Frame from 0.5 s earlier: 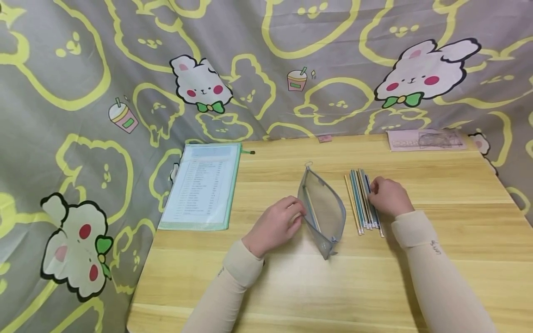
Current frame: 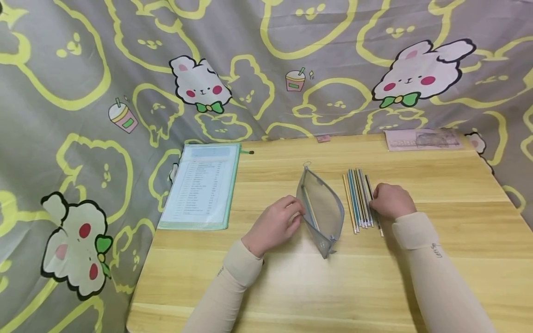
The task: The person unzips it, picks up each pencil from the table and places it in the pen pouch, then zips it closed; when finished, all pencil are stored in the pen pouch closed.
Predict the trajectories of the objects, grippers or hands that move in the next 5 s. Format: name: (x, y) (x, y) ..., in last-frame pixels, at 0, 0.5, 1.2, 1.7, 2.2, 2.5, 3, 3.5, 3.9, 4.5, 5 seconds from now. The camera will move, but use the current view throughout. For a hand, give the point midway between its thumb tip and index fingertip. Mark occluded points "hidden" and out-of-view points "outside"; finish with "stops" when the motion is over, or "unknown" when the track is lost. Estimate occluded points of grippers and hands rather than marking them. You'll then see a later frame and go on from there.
dark blue pencil: (375, 205) (374, 199) (356, 194) (329, 203) (322, 205) (319, 204) (314, 208) (311, 209) (311, 209) hidden hidden
right hand: (379, 205) (375, 199) (354, 191) (326, 198) (320, 196) (318, 196) (316, 200) (354, 178) (371, 186) (367, 194) (368, 201)

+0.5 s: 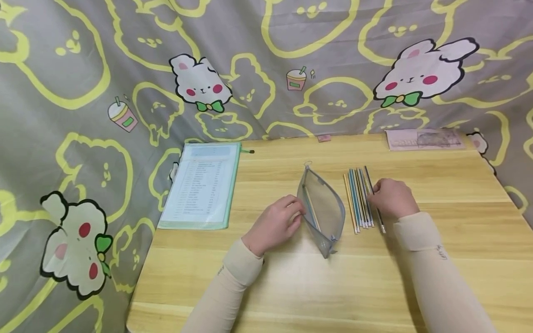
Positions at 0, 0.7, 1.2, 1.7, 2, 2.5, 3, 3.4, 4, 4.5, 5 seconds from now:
dark blue pencil: (375, 199) (357, 194) (329, 203) (323, 205) (320, 204) (314, 208) (311, 209) (311, 209) hidden hidden hidden
right hand: (376, 200) (355, 191) (327, 198) (321, 196) (319, 196) (316, 200) (355, 178) (372, 186) (368, 194) (368, 201) (367, 193)

